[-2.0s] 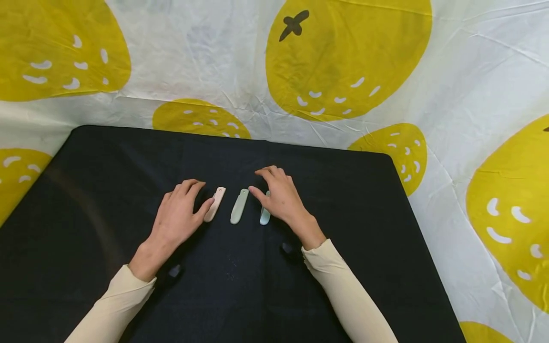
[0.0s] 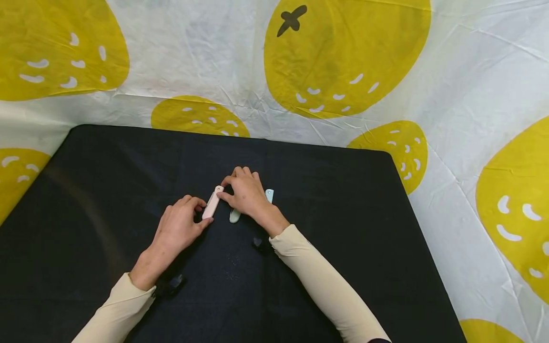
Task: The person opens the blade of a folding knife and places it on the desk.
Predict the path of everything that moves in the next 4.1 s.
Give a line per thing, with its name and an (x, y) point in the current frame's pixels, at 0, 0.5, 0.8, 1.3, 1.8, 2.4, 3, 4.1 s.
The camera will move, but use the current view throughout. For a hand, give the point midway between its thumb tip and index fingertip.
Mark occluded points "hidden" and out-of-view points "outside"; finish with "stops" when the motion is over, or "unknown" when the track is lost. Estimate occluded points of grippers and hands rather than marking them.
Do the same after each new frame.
pink folding knife: (212, 203) (213, 194) (212, 188) (210, 186) (207, 191) (210, 197) (211, 199) (218, 201)
left hand: (211, 215) (208, 204) (204, 193) (199, 184) (203, 181) (208, 184) (207, 186) (216, 198)
right hand: (224, 191) (232, 183) (235, 177) (232, 183) (223, 196) (215, 189) (220, 191) (229, 190)

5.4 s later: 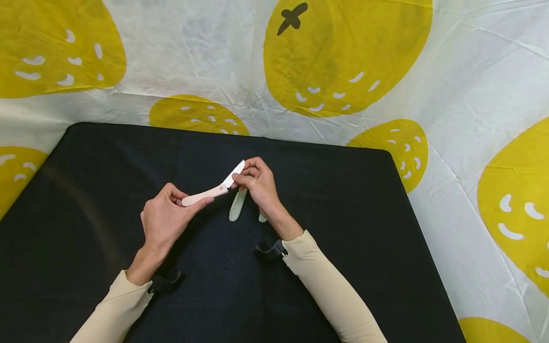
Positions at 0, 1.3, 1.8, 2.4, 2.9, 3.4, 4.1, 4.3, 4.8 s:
pink folding knife: (216, 191) (211, 192) (205, 190) (201, 203) (201, 204) (200, 205) (202, 197) stops
left hand: (200, 201) (197, 204) (193, 210) (192, 221) (192, 222) (192, 222) (210, 206) (219, 207) (232, 212)
right hand: (242, 172) (237, 161) (224, 162) (215, 170) (213, 173) (215, 173) (248, 169) (249, 175) (247, 184)

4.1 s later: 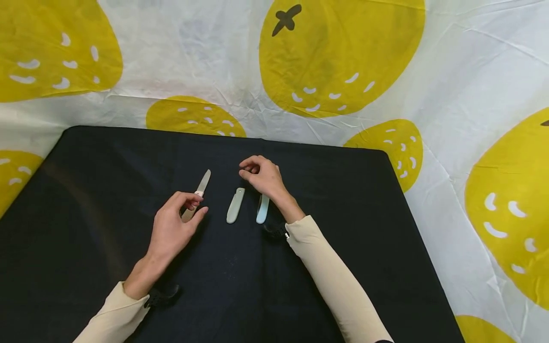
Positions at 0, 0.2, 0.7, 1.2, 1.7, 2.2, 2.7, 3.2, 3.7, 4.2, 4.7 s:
pale green folding knife: (235, 205) (235, 205) (235, 205) (234, 205) (234, 204) (232, 194) (228, 189) (223, 192) (223, 196) (226, 199) (228, 199)
left hand: (206, 206) (215, 207) (229, 212) (235, 216) (234, 217) (227, 204) (220, 191) (220, 185) (219, 183) (227, 185) (227, 186)
right hand: (245, 170) (246, 176) (244, 184) (244, 189) (246, 190) (252, 182) (249, 185) (240, 198) (233, 195) (232, 192) (239, 191)

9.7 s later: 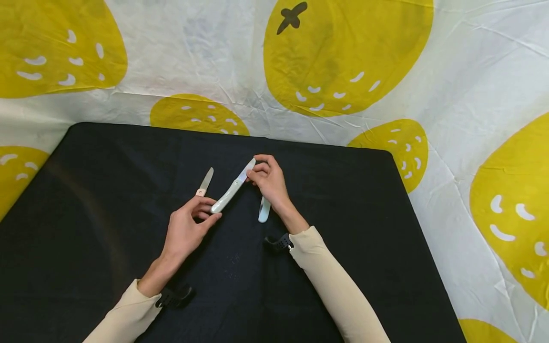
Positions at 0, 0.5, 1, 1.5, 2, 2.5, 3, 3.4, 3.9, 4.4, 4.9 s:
pale green folding knife: (234, 187) (230, 194) (228, 198) (228, 197) (228, 196) (233, 192) stops
light blue folding knife: (264, 209) (264, 209) (264, 209) (264, 209) (264, 209) (264, 209) (264, 209) (264, 209) (265, 206) (265, 202) (258, 191)
left hand: (222, 210) (222, 218) (223, 221) (224, 221) (224, 221) (229, 213) (253, 213) (262, 216) (266, 216) (264, 214) (251, 196)
right hand: (256, 164) (247, 170) (244, 174) (244, 175) (247, 172) (262, 172) (275, 180) (275, 187) (274, 190) (278, 187) (278, 182)

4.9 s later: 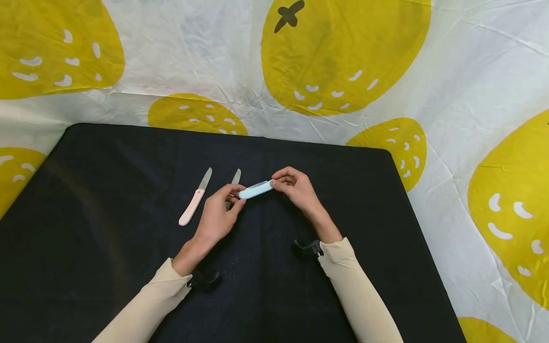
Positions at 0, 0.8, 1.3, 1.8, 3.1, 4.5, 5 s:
light blue folding knife: (256, 190) (240, 192) (244, 199) stops
left hand: (250, 195) (236, 180) (242, 182) (245, 187) (249, 192) (236, 192) (241, 200)
right hand: (277, 181) (255, 195) (249, 190) (250, 193) (252, 197) (259, 190) (260, 190)

